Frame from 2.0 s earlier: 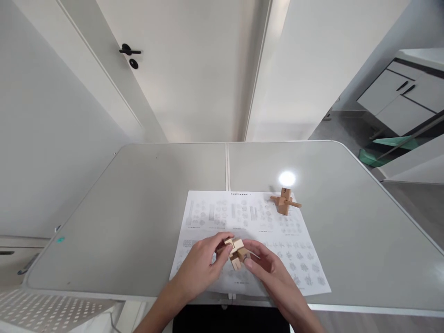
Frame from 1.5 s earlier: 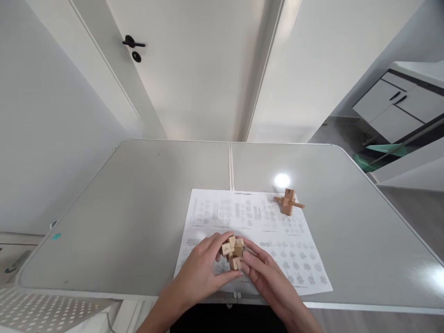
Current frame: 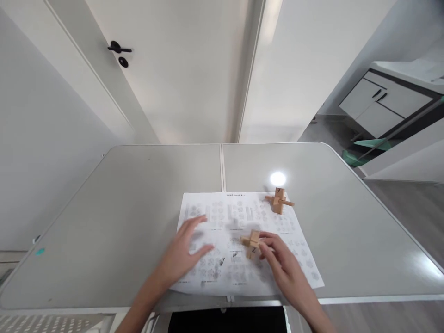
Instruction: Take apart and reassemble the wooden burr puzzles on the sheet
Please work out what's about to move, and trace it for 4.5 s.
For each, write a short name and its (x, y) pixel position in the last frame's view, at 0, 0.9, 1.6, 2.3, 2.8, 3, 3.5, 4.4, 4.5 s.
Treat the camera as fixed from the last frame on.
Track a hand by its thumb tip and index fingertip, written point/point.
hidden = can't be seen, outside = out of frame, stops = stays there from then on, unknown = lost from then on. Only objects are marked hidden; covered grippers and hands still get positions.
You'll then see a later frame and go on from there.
light notched wooden block: (253, 245) (288, 222) stops
light notched wooden block: (250, 242) (291, 223) stops
light wooden key block: (253, 241) (290, 219) stops
left hand: (208, 245)/(205, 219) (178, 237)/(176, 214) (178, 242)/(179, 219) (176, 244)/(176, 221) (172, 258)/(174, 231) (173, 261)/(175, 233) (175, 264)/(175, 234) (171, 257)/(167, 230) (169, 255)/(165, 230)
right hand: (264, 245)/(257, 250) (298, 242)/(297, 246) (293, 243)/(292, 248) (294, 245)/(292, 248) (296, 253)/(293, 254) (293, 255)/(292, 257) (294, 258)/(292, 260) stops

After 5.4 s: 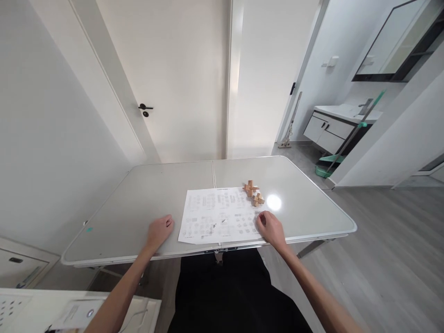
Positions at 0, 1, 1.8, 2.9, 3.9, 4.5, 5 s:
light notched wooden block: (257, 199) (257, 199) (254, 198) (211, 190) (212, 193) (209, 196) (206, 189)
light notched wooden block: (259, 200) (259, 200) (254, 199) (213, 190) (213, 193) (213, 197) (212, 191)
light wooden key block: (257, 197) (257, 197) (255, 196) (212, 189) (213, 191) (212, 194) (215, 186)
left hand: (169, 221)/(168, 228) (172, 218)/(166, 225) (178, 215)/(170, 223) (214, 194)/(216, 185) (216, 198)/(214, 189) (217, 201)/(215, 192) (210, 194)/(207, 186)
right hand: (259, 217)/(260, 220) (258, 216)/(260, 221) (255, 197)/(259, 206) (214, 192)/(216, 194) (216, 190)/(216, 190) (215, 191)/(215, 192) (218, 184)/(218, 187)

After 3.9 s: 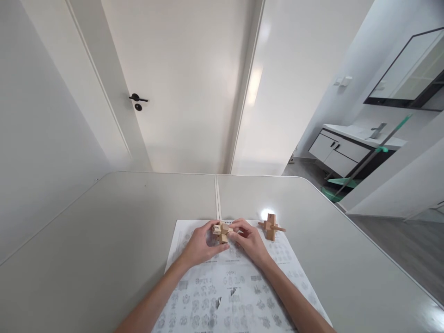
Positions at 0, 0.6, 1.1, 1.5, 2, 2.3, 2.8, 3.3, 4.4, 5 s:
light notched wooden block: (222, 236) (217, 240) (211, 223) (206, 225) (198, 225) (191, 224) stops
light notched wooden block: (222, 233) (220, 239) (220, 227) (222, 226) (222, 227) (221, 226) (219, 225) (216, 225) hidden hidden
light wooden key block: (222, 229) (219, 233) (225, 219) (226, 218) (226, 219) (224, 221) (225, 221) (222, 224) (217, 232) (212, 226)
left hand: (228, 247)/(224, 225) (229, 250)/(224, 232) (215, 232)/(212, 219) (207, 236)/(210, 215) (202, 228)/(214, 222) (222, 232)/(222, 235) (218, 229)/(220, 231) (218, 229)/(217, 235) (218, 241)/(217, 229) (210, 228)/(212, 227)
right hand: (230, 233)/(228, 230) (227, 233)/(225, 232) (233, 222)/(230, 222) (233, 220)/(229, 222) (234, 221)/(230, 222) (232, 223)/(229, 224) (230, 226)/(226, 229) (228, 229)/(228, 234) (223, 236)/(226, 237) (238, 219)/(236, 227)

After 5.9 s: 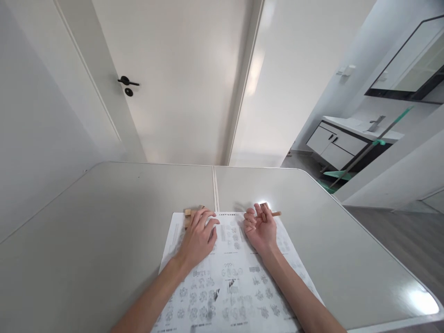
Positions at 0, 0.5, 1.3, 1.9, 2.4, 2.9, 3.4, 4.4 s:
flat wooden plank with side notch: (273, 214) (244, 218) (217, 222) (217, 226) (216, 226) (218, 221) (217, 215) (231, 203)
flat wooden plank with side notch: (248, 219) (237, 219) (217, 219) (223, 223) (224, 223) (225, 218) (226, 225) (227, 230)
flat wooden plank with center slot: (264, 208) (242, 211) (219, 224) (224, 230) (225, 228) (224, 224) (225, 213) (239, 208)
left hand: (212, 227)/(220, 227) (221, 233)/(223, 218) (227, 237)/(221, 211) (235, 247)/(221, 213) (234, 247)/(220, 214) (233, 240)/(227, 215) (228, 231)/(229, 223) (226, 233)/(227, 229)
right hand: (262, 205)/(258, 208) (231, 219)/(227, 225) (232, 228)/(228, 225) (232, 219)/(238, 239) (232, 222)/(235, 238) (233, 219)/(234, 234) (235, 215)/(235, 230) (245, 208)/(247, 222)

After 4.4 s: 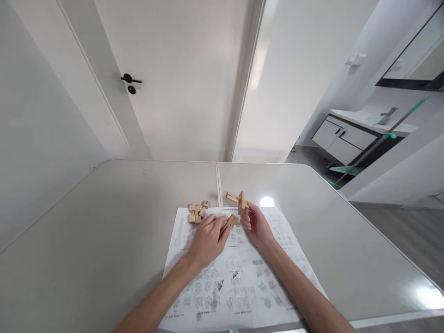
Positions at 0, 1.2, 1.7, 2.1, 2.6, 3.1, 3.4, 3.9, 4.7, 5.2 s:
flat wooden plank with side notch: (234, 198) (213, 234) (209, 235) (178, 232) (185, 247) stops
flat wooden plank with side notch: (230, 224) hidden hidden (201, 245) stops
flat wooden plank with center slot: (241, 203) (224, 239) (224, 238) (226, 252) (215, 247) (216, 253) stops
left hand: (229, 226)/(230, 223) (210, 227)/(205, 246) (202, 229)/(199, 248) (171, 233)/(162, 251) (177, 245)/(166, 256) (128, 231)/(113, 260) (143, 233)/(124, 254) (160, 250)/(131, 264) (163, 258)/(132, 274) (165, 258)/(134, 274)
right hand: (247, 202)/(249, 216) (231, 238)/(221, 231) (224, 233)/(220, 230) (220, 248)/(227, 242) (212, 242)/(214, 231) (231, 239)/(229, 241) (246, 242)/(244, 250) (276, 254)/(270, 257) (275, 260)/(293, 275) (278, 261)/(299, 277)

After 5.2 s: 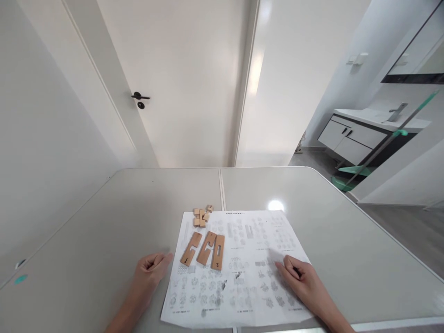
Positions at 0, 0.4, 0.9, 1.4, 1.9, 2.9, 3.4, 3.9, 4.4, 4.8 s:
light notched wooden block: (196, 217) (196, 217) (201, 215) (206, 215) (236, 214) (250, 239) (246, 221) (240, 220) stops
light notched wooden block: (203, 218) (203, 218) (206, 215) (209, 213) (239, 213) (255, 235) (252, 242) stops
light wooden key block: (208, 212) (208, 212) (208, 212) (216, 207) (250, 208) (267, 207) (260, 207) (248, 212) (240, 219) (241, 218)
left hand: (174, 257)/(148, 271) (193, 234)/(181, 238) (213, 223)/(208, 205) (211, 215)/(210, 208) (238, 218)/(238, 209) (262, 254)/(254, 231) (255, 235)/(248, 211) (252, 234)/(241, 210) stops
right hand: (279, 262)/(300, 277) (273, 249)/(292, 262) (252, 225)/(266, 230) (247, 219)/(260, 225) (250, 214)/(247, 208) (265, 201)/(267, 214) (263, 205)/(258, 207) (254, 216)/(251, 213) (250, 220)/(245, 220) (248, 223)/(247, 223)

